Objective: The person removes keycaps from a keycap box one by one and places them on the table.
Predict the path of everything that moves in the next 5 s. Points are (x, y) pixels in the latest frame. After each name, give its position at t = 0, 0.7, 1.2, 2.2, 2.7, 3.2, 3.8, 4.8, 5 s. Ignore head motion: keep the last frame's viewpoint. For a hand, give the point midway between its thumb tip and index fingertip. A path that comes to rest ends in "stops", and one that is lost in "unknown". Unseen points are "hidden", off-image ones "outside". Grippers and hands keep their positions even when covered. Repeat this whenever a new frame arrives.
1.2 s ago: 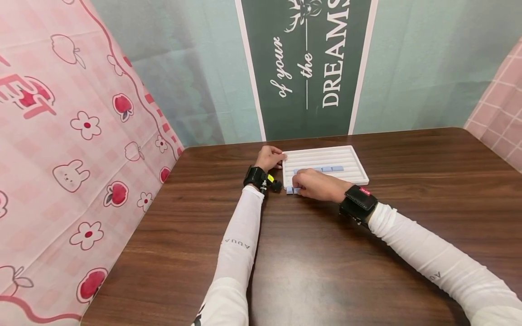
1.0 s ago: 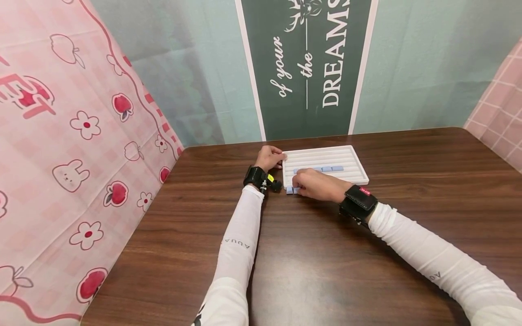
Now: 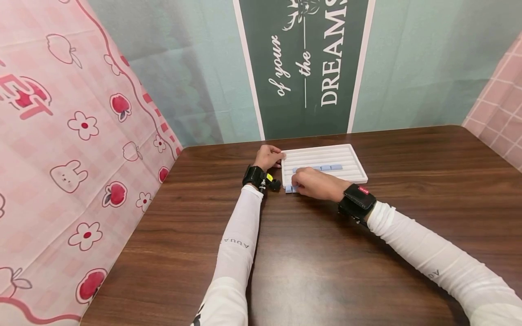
right hand: (301, 190) (301, 189) (301, 176) (322, 144) (333, 132) (337, 135) (343, 146) (341, 166) (341, 168)

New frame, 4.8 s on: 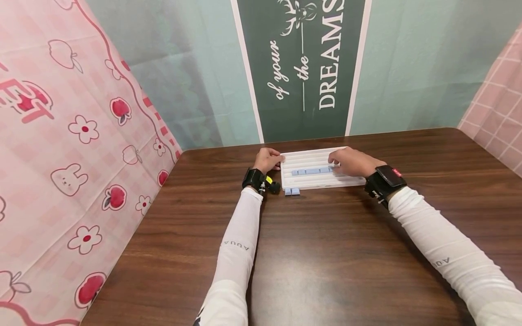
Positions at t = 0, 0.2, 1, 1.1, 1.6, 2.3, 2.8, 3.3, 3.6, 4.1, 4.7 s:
right hand: (339, 168) (339, 170) (341, 171) (341, 171) (342, 172) (341, 169) (340, 168) (342, 164) (344, 163) (350, 167) (346, 174)

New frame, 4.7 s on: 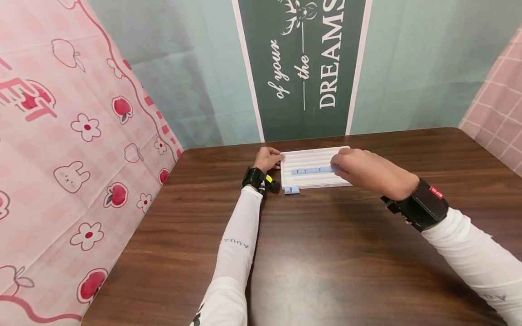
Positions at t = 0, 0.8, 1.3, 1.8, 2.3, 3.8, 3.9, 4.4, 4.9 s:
wide light blue keycap: (334, 168) (316, 176) (308, 182) (305, 187) stops
right hand: (345, 173) (328, 180) (317, 185) (313, 190) stops

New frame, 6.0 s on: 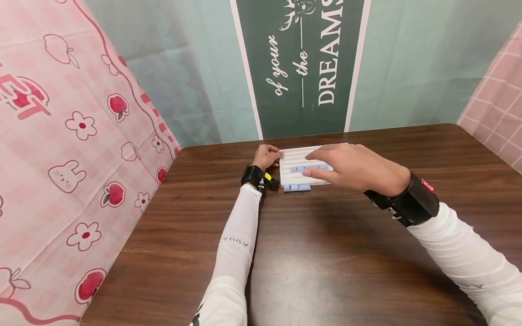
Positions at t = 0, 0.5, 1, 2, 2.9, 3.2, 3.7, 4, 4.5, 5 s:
right hand: (312, 167) (321, 155) (328, 142) (335, 141) (330, 160) (329, 164) (330, 169) stops

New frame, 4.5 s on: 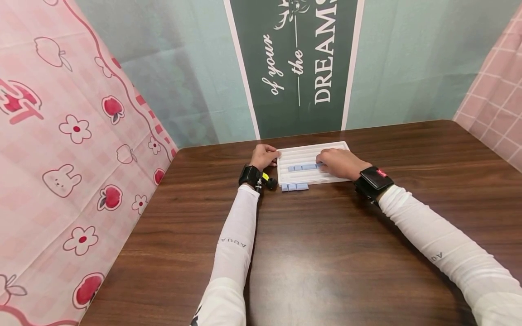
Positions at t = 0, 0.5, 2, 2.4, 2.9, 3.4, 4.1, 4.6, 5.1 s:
light blue keycap: (319, 165) (320, 165) (323, 162) (323, 161) (330, 152) (336, 145) (334, 144) (325, 156) (323, 166)
right hand: (329, 168) (328, 167) (330, 164) (331, 162) (338, 155) (345, 147) (341, 145) (334, 159) (330, 169)

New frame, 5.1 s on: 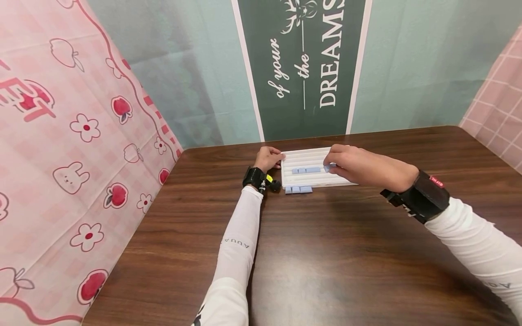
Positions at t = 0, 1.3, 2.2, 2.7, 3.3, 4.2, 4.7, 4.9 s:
light blue keycap: (328, 168) (325, 176) (317, 183) (317, 185) stops
right hand: (335, 172) (333, 180) (324, 187) unknown

